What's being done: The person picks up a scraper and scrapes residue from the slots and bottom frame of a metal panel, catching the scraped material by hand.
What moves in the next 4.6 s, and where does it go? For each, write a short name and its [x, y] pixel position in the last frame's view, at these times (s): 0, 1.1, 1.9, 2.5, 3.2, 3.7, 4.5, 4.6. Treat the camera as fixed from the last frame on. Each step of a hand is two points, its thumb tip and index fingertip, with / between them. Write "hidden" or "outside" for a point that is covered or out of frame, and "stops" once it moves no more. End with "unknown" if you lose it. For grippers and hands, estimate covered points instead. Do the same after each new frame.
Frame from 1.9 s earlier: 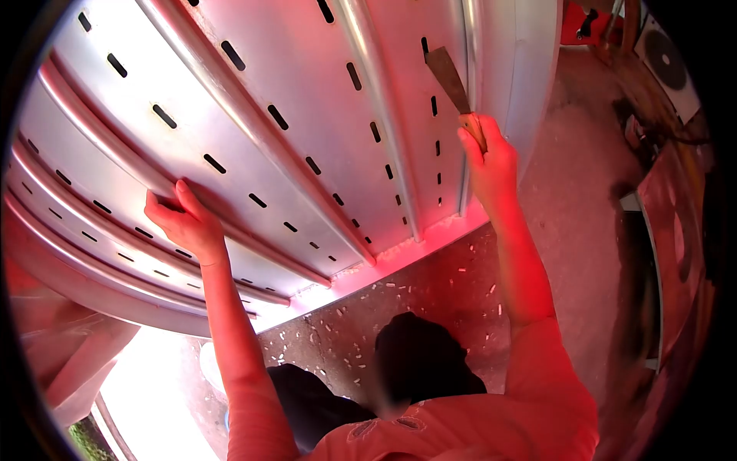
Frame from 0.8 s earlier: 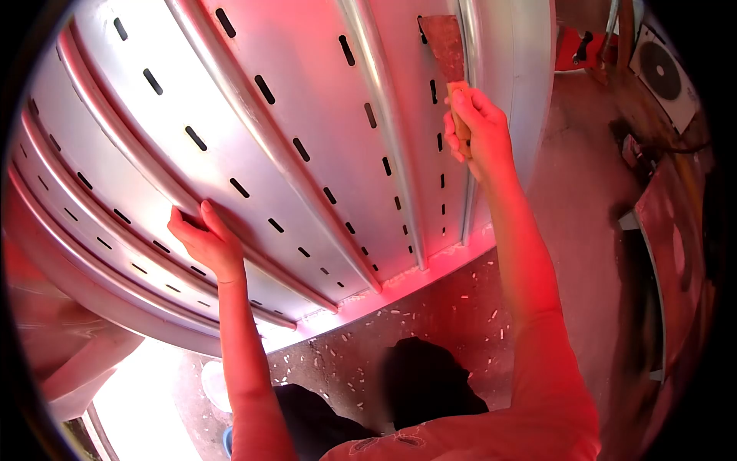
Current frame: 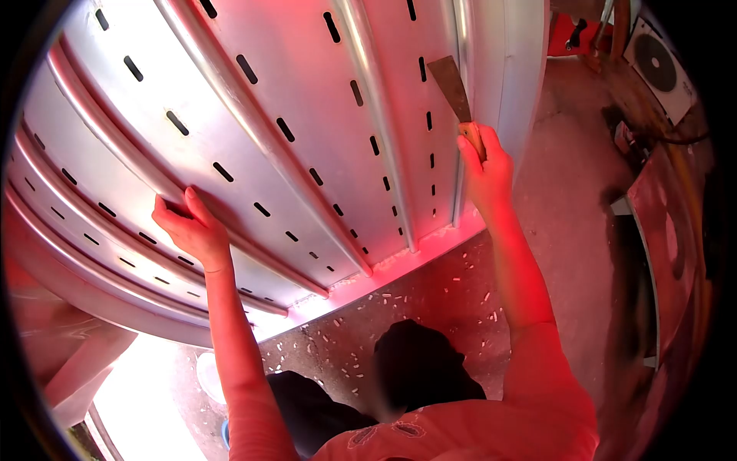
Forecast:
metal scraper with wooden handle: [461, 108] [452, 233] [444, 47] [434, 13] outside outside hidden hidden
right hand: [463, 141]/[466, 130] [453, 249]/[456, 248] [456, 64]/[444, 77] [444, 20]/[439, 42] outside/[436, 7] outside unknown

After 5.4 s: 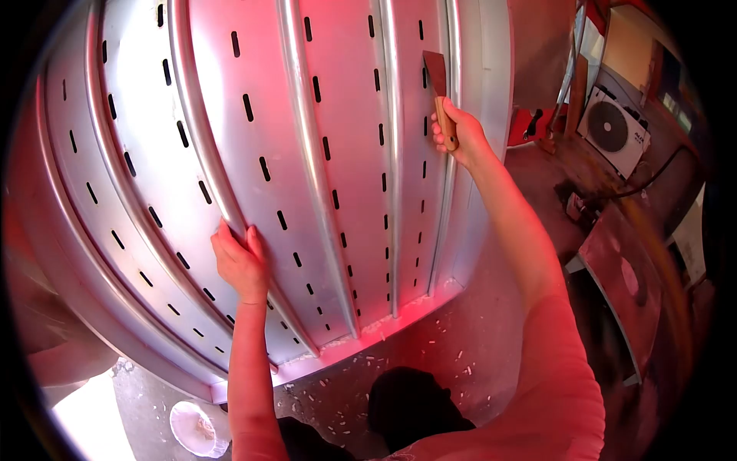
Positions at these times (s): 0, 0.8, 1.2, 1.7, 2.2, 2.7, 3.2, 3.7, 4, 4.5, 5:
metal scraper with wooden handle: [440, 96] [462, 198] [469, 192] [472, 170] [454, 266] [477, 211] [495, 71] [478, 19] [482, 17] [470, 202] [414, 342]
left hand: [249, 229]/[223, 219] [251, 225]/[220, 225] [249, 224]/[220, 224] [250, 227]/[223, 227] [253, 225]/[221, 227] [247, 230]/[221, 228] [250, 232]/[223, 226] [251, 233]/[224, 226] [252, 231]/[225, 225] [252, 232]/[227, 225] [391, 335]/[383, 327]
right hand: [447, 99]/[438, 118] [467, 205]/[460, 219] [474, 198]/[465, 208] [476, 176]/[470, 188] [459, 272]/[454, 282] [478, 224]/[473, 230] [495, 81]/[487, 91] [472, 29]/[469, 41] [483, 25]/[473, 38] [476, 212]/[468, 221] [430, 349]/[427, 347]

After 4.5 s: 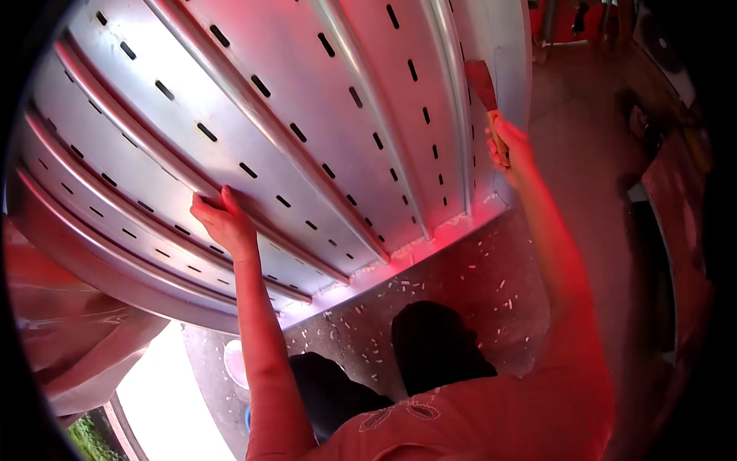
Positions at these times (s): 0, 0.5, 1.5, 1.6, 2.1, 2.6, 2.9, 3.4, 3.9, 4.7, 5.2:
metal scraper with wooden handle: [489, 106] [433, 278] [492, 187] [490, 192] [489, 207] [498, 201] [498, 197] [498, 209] [462, 212] [442, 231] [449, 234]
left hand: [226, 190]/[201, 193] [406, 269]/[400, 259] [465, 253]/[472, 261] [465, 247]/[474, 255] [472, 235]/[484, 233] [471, 234]/[482, 233] [471, 235]/[482, 235] [475, 232]/[487, 231] [449, 247]/[461, 242] [441, 249]/[450, 247] [440, 250]/[449, 245]
right hand: [498, 120]/[490, 132] [449, 288]/[448, 284] [490, 193]/[493, 190] [488, 195]/[489, 189] [492, 215]/[489, 205] [504, 207]/[501, 200] [505, 201]/[500, 195] [499, 214]/[497, 206] [461, 213]/[461, 207] [444, 235]/[441, 226] [452, 238]/[447, 231]

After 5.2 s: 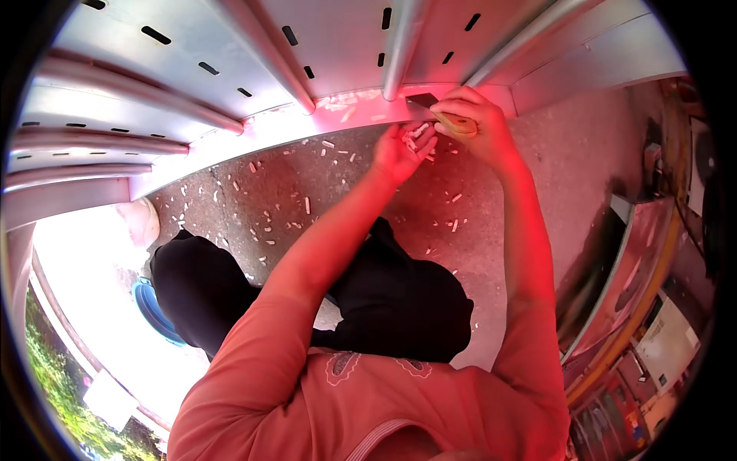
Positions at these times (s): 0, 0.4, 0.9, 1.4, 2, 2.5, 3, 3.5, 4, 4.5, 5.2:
metal scraper with wooden handle: [438, 114] [431, 103] [461, 111] [382, 131] [343, 107] [315, 116] [324, 108] [334, 114] [350, 108] [366, 107] [372, 107]
handful of white residue pieces: [415, 135] [409, 136] [416, 137] [376, 140] [341, 143] [337, 145] [337, 146] [333, 147] [342, 146] [349, 146] [360, 145]
left hand: [399, 121]/[418, 121] [393, 120]/[413, 120] [401, 121]/[422, 121] [362, 124]/[377, 121] [325, 128]/[345, 120] [322, 132]/[341, 123] [325, 135]/[342, 125] [320, 133]/[335, 125] [329, 133]/[346, 124] [334, 133]/[354, 128] [345, 131]/[366, 126]
right hand: [440, 124]/[438, 108] [433, 114]/[430, 94] [461, 124]/[459, 105] [386, 136]/[382, 119] [343, 111]/[344, 95] [319, 129]/[315, 111] [327, 124]/[324, 107] [337, 123]/[331, 107] [349, 112]/[349, 103] [373, 118]/[364, 101] [368, 111]/[369, 100]

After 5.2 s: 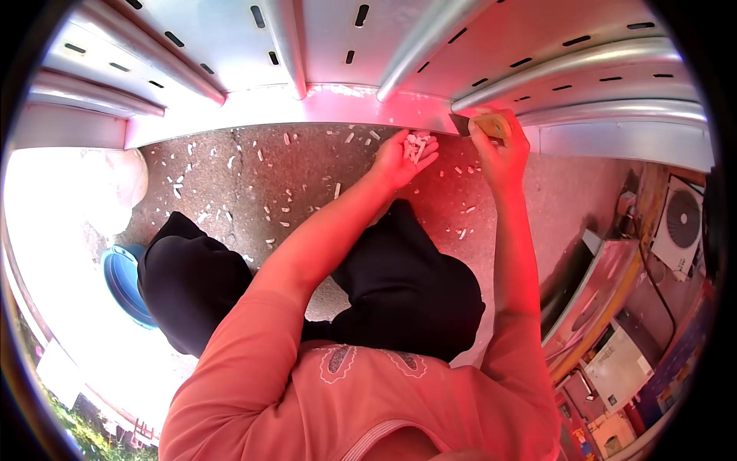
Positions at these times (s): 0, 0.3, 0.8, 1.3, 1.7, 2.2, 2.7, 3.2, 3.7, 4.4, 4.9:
metal scraper with wooden handle: [479, 124] [418, 106] [367, 100] [313, 108] [315, 117] [309, 126] [357, 122] [351, 113] [315, 134] [306, 129] [241, 109]
handful of white residue pieces: [417, 145] [394, 141] [340, 138] [325, 132] [326, 133] [326, 135] [341, 138] [352, 138] [346, 137] hidden hidden
left hand: [406, 128]/[427, 130] [384, 125]/[403, 122] [327, 123]/[347, 116] [310, 120]/[327, 110] [308, 123]/[325, 112] [306, 123]/[323, 113] [320, 125]/[343, 121] [330, 124]/[353, 120] [330, 124]/[351, 120] [92, 196]/[89, 185] [224, 140]/[240, 153]
right hand: [474, 126]/[478, 117] [418, 110]/[420, 102] [359, 101]/[364, 91] [311, 117]/[310, 100] [315, 124]/[311, 106] [312, 132]/[306, 117] [354, 131]/[352, 114] [355, 117]/[351, 102] [320, 140]/[318, 127] [307, 133]/[303, 119] [237, 113]/[239, 101]

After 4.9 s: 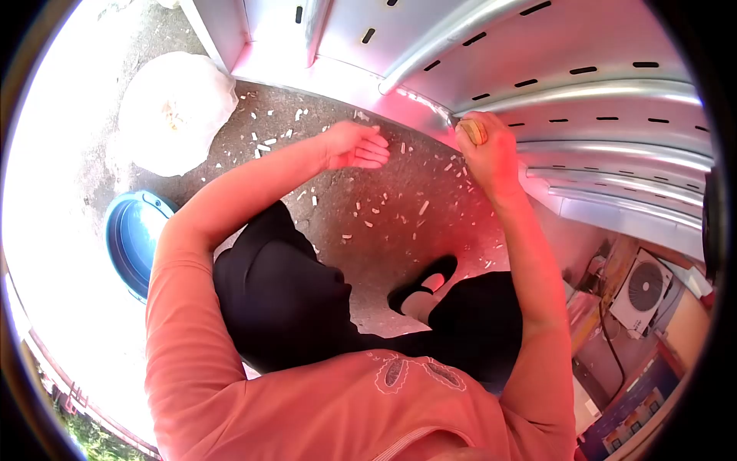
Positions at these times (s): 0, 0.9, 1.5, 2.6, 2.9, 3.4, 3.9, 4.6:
metal scraper with wooden handle: [468, 128] [430, 123] [448, 129] [418, 125] [467, 147] [438, 122] [400, 123] [356, 79]
small handful of white residue pieces: hidden [391, 115] [391, 142] [389, 142] [396, 148] [393, 143] [368, 134] [337, 120]
left hand: [377, 128]/[384, 146] [389, 117]/[413, 127] [390, 123]/[413, 131] [387, 119]/[410, 130] [394, 125]/[416, 136] [390, 123]/[411, 132] [362, 114]/[385, 121] [326, 100]/[348, 101]
right hand: [463, 128]/[466, 120] [429, 128]/[427, 110] [449, 139]/[450, 121] [419, 133]/[417, 116] [464, 148]/[470, 136] [436, 126]/[440, 111] [398, 127]/[397, 112] [348, 79]/[352, 68]

